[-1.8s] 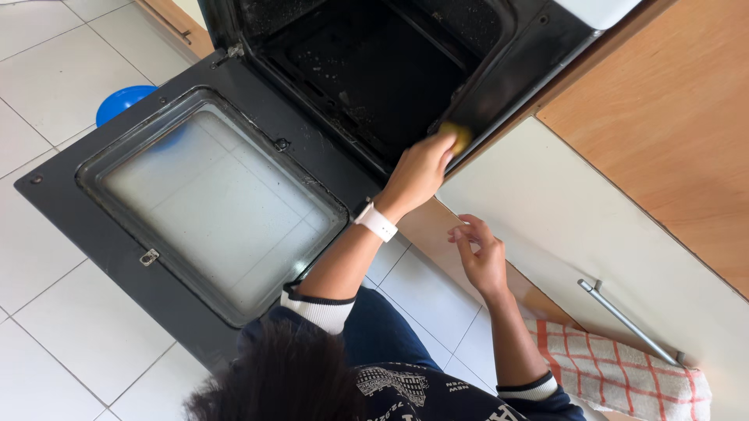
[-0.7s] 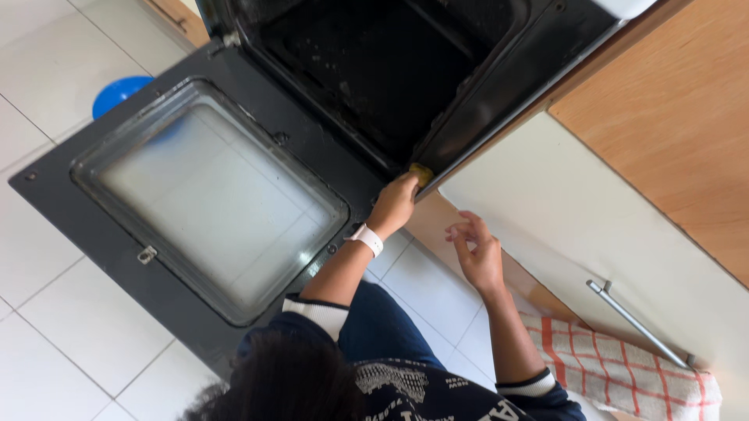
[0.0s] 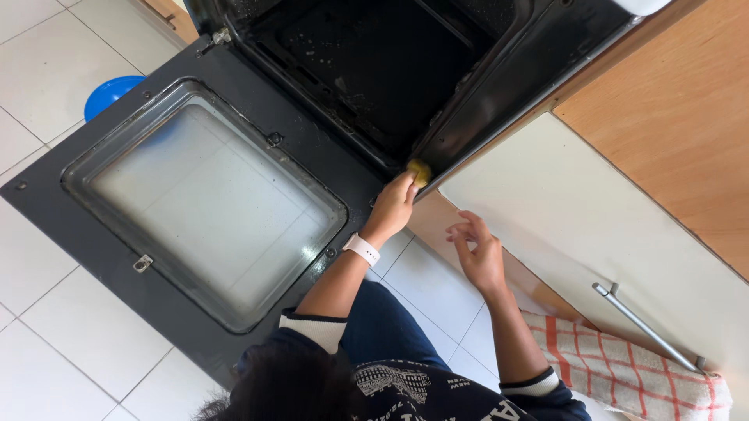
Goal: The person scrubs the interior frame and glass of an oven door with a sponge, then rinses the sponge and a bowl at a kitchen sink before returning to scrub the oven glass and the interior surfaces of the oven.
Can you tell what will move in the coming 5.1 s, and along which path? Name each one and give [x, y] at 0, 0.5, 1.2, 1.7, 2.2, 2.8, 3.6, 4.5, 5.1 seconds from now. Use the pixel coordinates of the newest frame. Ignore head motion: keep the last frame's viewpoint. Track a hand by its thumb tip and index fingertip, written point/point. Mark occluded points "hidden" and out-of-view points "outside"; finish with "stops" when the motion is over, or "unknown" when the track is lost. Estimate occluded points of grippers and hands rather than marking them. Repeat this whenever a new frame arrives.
yellow and green sponge: [419, 173] [479, 121] [544, 54] [405, 192] [403, 231] [448, 166] [471, 136] [412, 190] [381, 206]
left hand: [412, 191]/[419, 186] [468, 137]/[479, 130] [508, 94]/[523, 83] [400, 198]/[405, 191] [391, 227]/[395, 213] [349, 251]/[350, 245] [362, 247]/[364, 246] [344, 241]/[346, 239] [327, 229]/[325, 224]
right hand: [456, 239]/[459, 216] [455, 238]/[458, 215] [456, 238]/[460, 216] [446, 243]/[449, 220] [416, 235]/[413, 220] [428, 175]/[448, 163] [447, 152]/[475, 137] [397, 205]/[402, 195] [390, 209]/[392, 194]

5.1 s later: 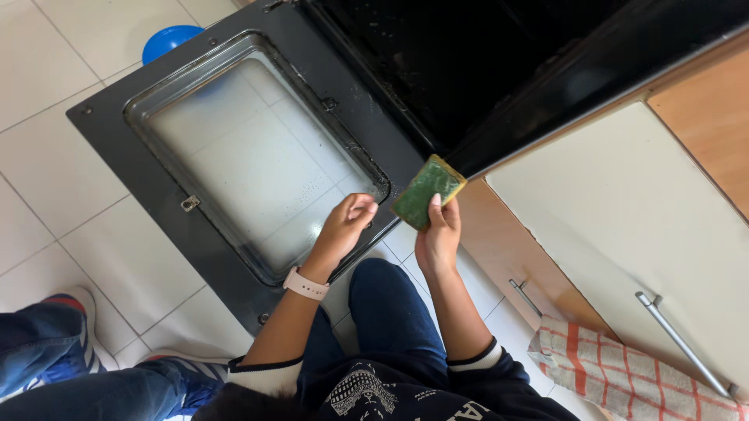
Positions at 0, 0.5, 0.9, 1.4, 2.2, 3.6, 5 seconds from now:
yellow and green sponge: [428, 192] [409, 196] [419, 210] [387, 182] [100, 217] [13, 105] outside
left hand: [375, 205]/[371, 200] [391, 219]/[385, 207] [386, 232]/[372, 218] [251, 286]/[240, 277] outside outside outside
right hand: [438, 197]/[441, 182] [420, 196]/[418, 182] [424, 217]/[422, 201] [392, 192]/[397, 181] [93, 214]/[90, 198] [5, 115]/[6, 93] outside

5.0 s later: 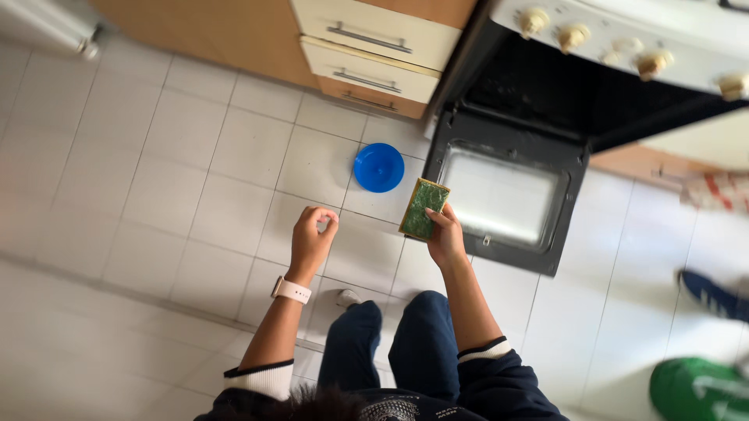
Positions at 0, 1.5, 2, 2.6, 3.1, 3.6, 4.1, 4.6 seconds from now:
yellow and green sponge: [424, 209] [388, 172] [401, 150] [400, 160] [396, 153] [398, 152] [394, 151] [389, 161]
blue plastic bowl: [379, 167] [374, 164] [389, 153] stops
left hand: [335, 223]/[334, 221] [358, 175]/[349, 172] [367, 162]/[365, 153] stops
right hand: [425, 209]/[428, 195] [387, 173]/[394, 174] [400, 161]/[402, 154] [398, 171]/[403, 149] [392, 157]/[397, 152] [393, 149]/[395, 151] [391, 163]/[401, 142] [385, 165]/[394, 160]

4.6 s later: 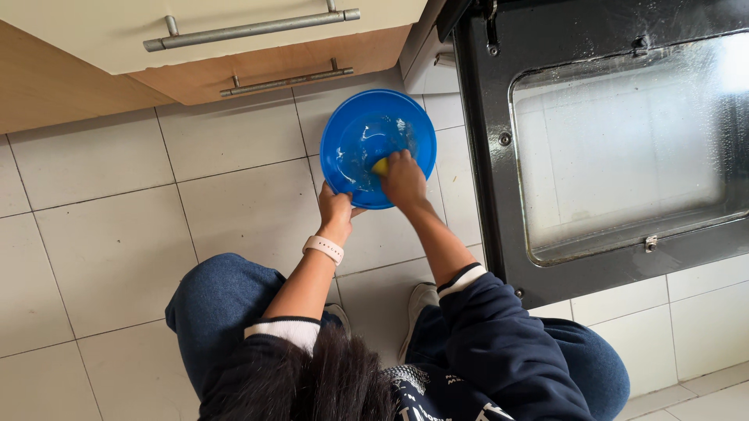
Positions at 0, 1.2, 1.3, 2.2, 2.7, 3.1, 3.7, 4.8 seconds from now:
yellow and green sponge: [383, 167] [376, 178] [378, 185] [521, 111] [521, 58] [516, 2] outside outside
blue plastic bowl: [378, 149] [378, 174] [384, 181] stops
left hand: [348, 193]/[335, 172] [358, 209]/[346, 202] [347, 200]/[333, 192] outside outside outside outside outside
right hand: [379, 178]/[390, 161] [367, 177]/[373, 170] [369, 177]/[372, 165] [528, 103]/[529, 79] [529, 64]/[540, 54] [508, 21]/[527, 12] outside outside

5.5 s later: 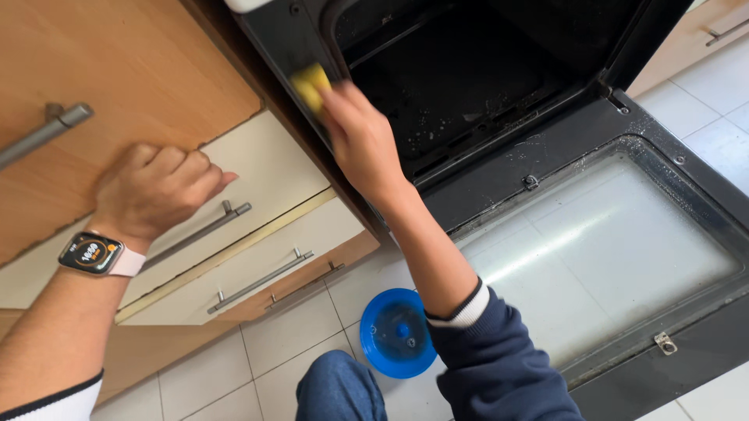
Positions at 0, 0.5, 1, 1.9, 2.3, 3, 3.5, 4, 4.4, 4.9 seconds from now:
yellow and green sponge: [311, 87] [319, 105] [280, 29] [304, 101] [315, 121] [375, 195] [378, 199] [299, 86] [307, 106] [370, 196]
left hand: [239, 177]/[201, 181] [234, 172]/[204, 176] [223, 165]/[203, 176] [224, 168]/[205, 178] [225, 166]/[206, 176] [241, 173]/[202, 183] [243, 171]/[205, 179] [220, 162]/[215, 177] [219, 158]/[213, 177] [226, 152]/[212, 171]
right hand: [334, 118]/[321, 98] [326, 111]/[315, 97] [302, 70]/[286, 41] [283, 115]/[307, 93] [309, 129]/[322, 119] [380, 194]/[367, 200] [378, 203]/[373, 205] [287, 157]/[296, 154] [322, 155]/[314, 143] [381, 225]/[374, 215]

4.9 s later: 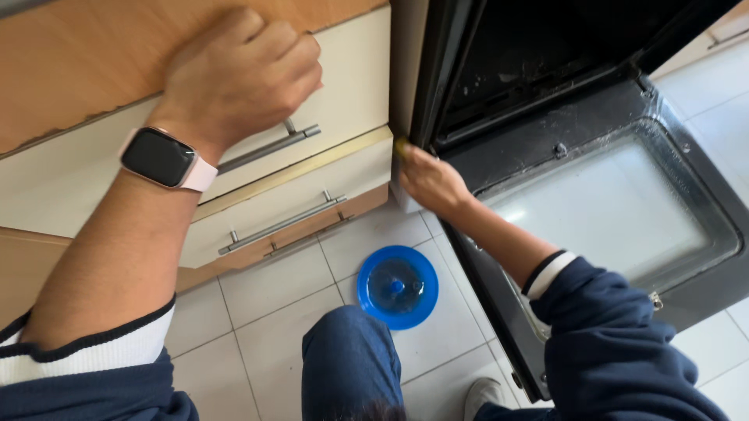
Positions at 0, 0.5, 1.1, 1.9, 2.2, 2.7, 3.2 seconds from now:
yellow and green sponge: [403, 149] [433, 173] [444, 120] [450, 66] [545, 135] [516, 146] [469, 175]
left hand: [318, 59]/[292, 81] [327, 74]/[283, 87] [325, 82]/[281, 86] [320, 85]/[277, 88] [317, 85]/[267, 89] [317, 87]/[262, 87] [299, 94]/[247, 94]
right hand: [412, 181]/[403, 169] [435, 179]/[436, 180] [440, 117]/[431, 114] [449, 86]/[451, 56] [532, 146]/[551, 142] [490, 182]/[483, 160] [475, 191]/[474, 183]

